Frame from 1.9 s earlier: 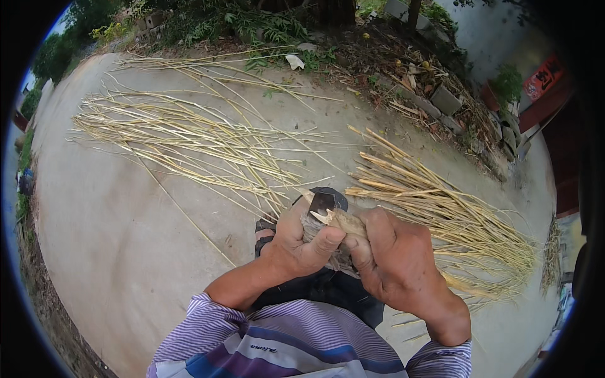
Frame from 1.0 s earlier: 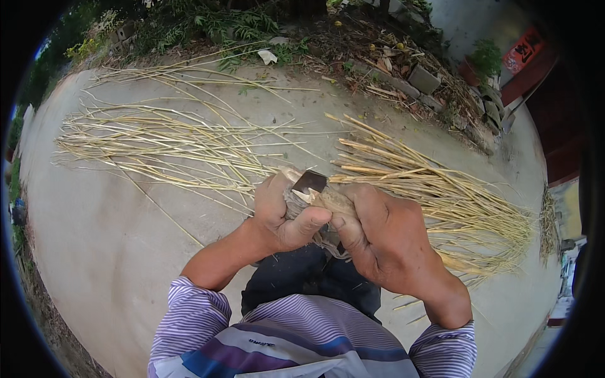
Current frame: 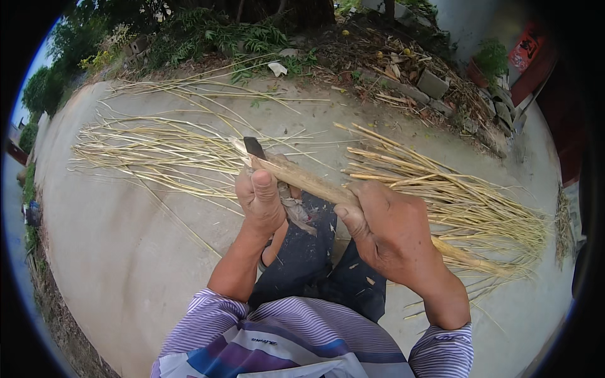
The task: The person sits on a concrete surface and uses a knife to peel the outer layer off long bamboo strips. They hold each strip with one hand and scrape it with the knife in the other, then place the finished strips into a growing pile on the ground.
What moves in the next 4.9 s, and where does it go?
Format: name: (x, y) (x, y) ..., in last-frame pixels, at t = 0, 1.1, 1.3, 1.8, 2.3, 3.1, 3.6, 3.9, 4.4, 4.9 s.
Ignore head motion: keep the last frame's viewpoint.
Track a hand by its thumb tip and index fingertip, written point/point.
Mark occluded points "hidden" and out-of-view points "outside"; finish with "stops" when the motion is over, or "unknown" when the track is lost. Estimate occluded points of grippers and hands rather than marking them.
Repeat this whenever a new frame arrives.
knife with cloth-wrapped handle: (264, 166) (273, 176) (250, 165) (256, 176) (277, 173) (286, 184) (296, 182) (336, 206) (337, 200) (353, 196)
long bamboo stalk: (340, 197) (343, 199) (345, 199) (337, 202) (336, 197) (341, 201) (346, 203) (353, 212) (373, 221) (376, 212)
left hand: (261, 186)/(281, 174) (288, 196)/(268, 161) (238, 174)/(262, 157) (242, 190)/(273, 172) (286, 193)/(282, 164) (296, 214)/(297, 179) (304, 203)/(298, 183) (338, 227)/(335, 199) (342, 232)/(341, 204) (351, 227)/(346, 195)
right hand: (343, 219)/(359, 205) (348, 221)/(355, 193) (351, 221)/(358, 195) (354, 220)/(356, 203) (354, 204)/(354, 203) (347, 214)/(352, 195) (350, 222)/(361, 201) (360, 229)/(369, 202) (369, 236)/(389, 229) (371, 228)/(389, 215)

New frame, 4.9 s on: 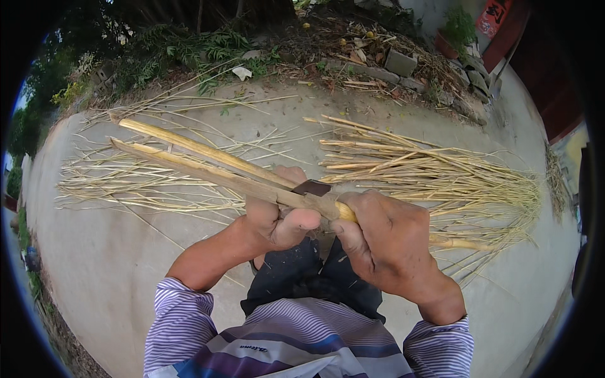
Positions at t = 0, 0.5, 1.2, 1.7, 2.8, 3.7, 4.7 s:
knife with cloth-wrapped handle: (307, 196) (259, 173) (257, 182) (275, 197) (248, 179) (282, 197) (218, 198)
long bamboo stalk: (336, 209) (335, 200) (303, 196) (302, 207) (308, 191) (308, 208) (303, 208)
left hand: (306, 230)/(303, 195) (254, 203)/(270, 181) (263, 204)/(271, 187) (286, 228)/(281, 199) (253, 194)/(257, 182) (302, 217)/(291, 200) (213, 220)/(237, 200)
right hand: (333, 226)/(350, 209) (350, 215)/(361, 188) (321, 217)/(340, 203) (316, 223)/(336, 211) (348, 214)/(366, 206) (314, 226)/(333, 218) (326, 224)/(332, 207)

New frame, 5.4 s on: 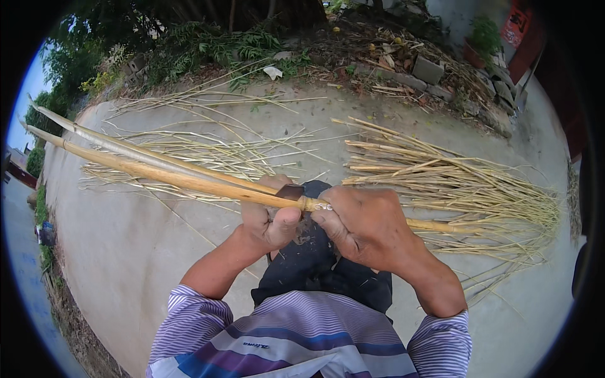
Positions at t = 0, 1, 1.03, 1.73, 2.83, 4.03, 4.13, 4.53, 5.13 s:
knife with cloth-wrapped handle: (288, 198) (213, 185) (237, 188) (275, 200) (189, 203) (241, 216) (226, 215) (233, 205) (257, 202)
long bamboo stalk: (310, 204) (297, 199) (296, 198) (280, 205) (247, 189) (248, 211) (246, 205) (249, 195) (244, 201)
left hand: (295, 219)/(296, 204) (226, 207)/(236, 187) (245, 210)/(250, 190) (280, 217)/(278, 199) (199, 217)/(203, 192) (229, 218)/(248, 213) (218, 210)/(240, 213) (227, 199)/(244, 207) (251, 201)/(267, 202)
right hand: (315, 220)/(337, 211) (331, 214)/(336, 199) (324, 216)/(329, 200) (285, 214)/(308, 205) (280, 197)/(289, 183) (256, 218)/(271, 212) (262, 209)/(277, 203) (258, 199)/(274, 199) (256, 207)/(273, 205)

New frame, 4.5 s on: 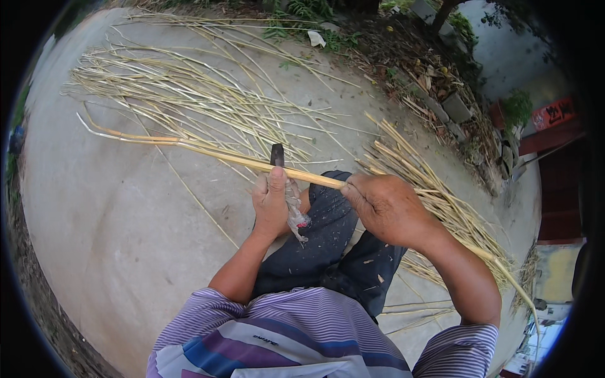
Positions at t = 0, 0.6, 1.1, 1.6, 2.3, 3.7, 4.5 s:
knife with cloth-wrapped handle: (283, 180) (317, 187) (288, 176) (325, 181) (295, 163) (340, 204) (324, 213)
long bamboo stalk: (320, 180) (307, 182) (315, 182) (311, 167) (314, 165) (302, 159) (270, 144)
left hand: (281, 171)/(292, 184) (318, 186)/(323, 189) (281, 167)/(295, 182) (320, 169)/(322, 181) (295, 148)/(300, 166) (349, 194)/(338, 202) (332, 191)/(327, 201)
right hand: (345, 195)/(356, 198) (332, 200)/(346, 201) (347, 204)/(355, 209) (354, 191)/(360, 198) (358, 204)/(367, 208) (357, 204)/(358, 212) (349, 212)/(344, 220)

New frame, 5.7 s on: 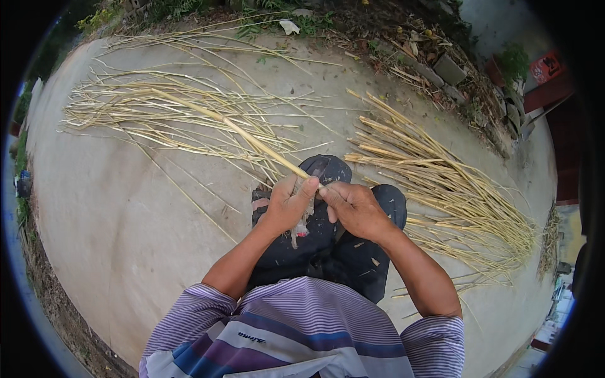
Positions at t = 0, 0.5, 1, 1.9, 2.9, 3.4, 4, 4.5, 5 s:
knife with cloth-wrapped handle: (306, 197) (289, 178) (311, 191) (343, 214) (299, 246) (299, 293) (225, 203) (215, 161) (188, 127)
long bamboo stalk: (257, 143) (253, 143) (261, 147) (291, 153) (260, 177) (226, 162) (177, 158) (184, 118) (181, 91)
left hand: (307, 174)/(305, 188) (296, 170)/(296, 184) (318, 180)/(314, 194) (346, 193)/(343, 209) (304, 227)/(299, 253) (310, 298)/(305, 284) (229, 189)/(236, 193) (226, 157)/(223, 159) (202, 122)/(198, 127)
right hand: (326, 194)/(333, 208) (329, 195)/(333, 205) (344, 197)/(347, 209) (362, 210)/(368, 215) (269, 195)/(277, 209) (263, 204)/(265, 209) (251, 221)/(255, 225) (405, 151)/(398, 148) (383, 247)/(386, 248)

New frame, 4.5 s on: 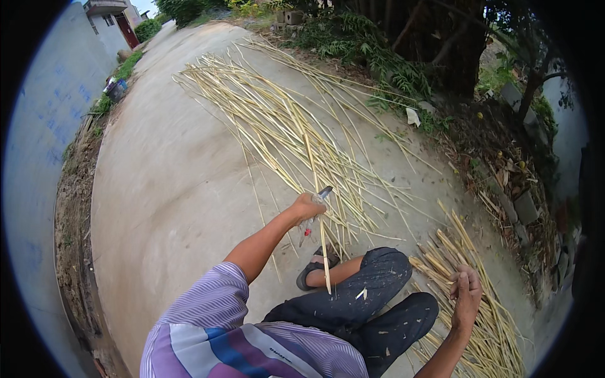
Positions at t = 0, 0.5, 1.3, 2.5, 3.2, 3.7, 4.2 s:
knife with cloth-wrapped handle: (315, 206) (307, 164) (281, 244) (265, 247) (295, 238) (398, 241) (415, 269)
long bamboo stalk: (310, 156) (317, 132) hidden hidden hidden hidden hidden
long bamboo stalk with slanted tip: hidden hidden hidden (434, 361) (477, 367) (486, 348) (472, 334)
left hand: (326, 208)/(321, 208) (320, 168)/(314, 168) (292, 243)/(283, 244) (285, 248)/(278, 245) (307, 236)/(299, 234) (404, 248)/(395, 246) (426, 288)/(416, 270)
right hand: (461, 274)/(457, 271) (394, 347)/(395, 350) (414, 341)/(410, 341) (416, 334)/(418, 331) (451, 347)/(464, 339) (468, 323)/(477, 317) (454, 322)/(467, 310)

